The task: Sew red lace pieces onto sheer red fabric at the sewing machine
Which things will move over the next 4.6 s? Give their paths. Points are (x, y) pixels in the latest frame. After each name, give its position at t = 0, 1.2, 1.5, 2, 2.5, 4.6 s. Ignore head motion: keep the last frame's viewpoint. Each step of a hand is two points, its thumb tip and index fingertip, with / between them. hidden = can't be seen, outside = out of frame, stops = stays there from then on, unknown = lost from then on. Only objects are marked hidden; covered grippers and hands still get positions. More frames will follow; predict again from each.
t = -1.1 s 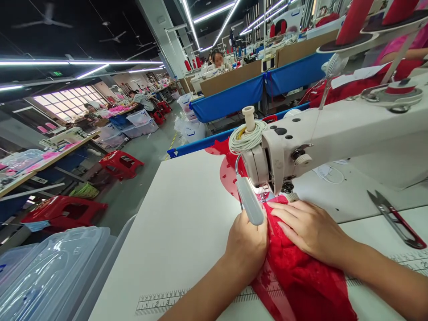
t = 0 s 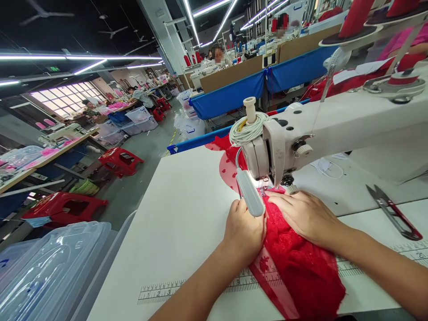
red lace and sheer fabric piece: (296, 259) (298, 253) (298, 251) (292, 243) (288, 240) (261, 235)
left hand: (257, 215)/(264, 211) (296, 263)/(273, 214) (296, 257)/(273, 211) (287, 239)/(269, 201) (289, 246)/(270, 219) outside
right hand: (285, 206)/(269, 201) (295, 212)/(283, 219) (289, 212)/(281, 214) (282, 202)/(287, 213) (292, 210)/(271, 213) unknown

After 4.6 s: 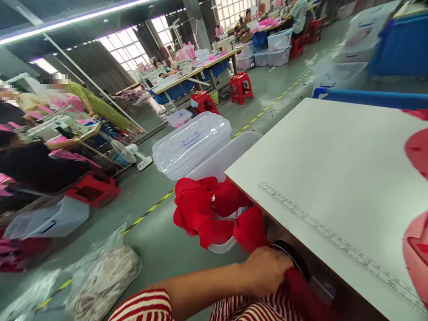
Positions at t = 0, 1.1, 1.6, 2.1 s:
red lace and sheer fabric piece: (419, 254) outside outside outside
red fabric piece: (308, 300) hidden outside outside
left hand: (283, 276)/(288, 272) outside outside outside

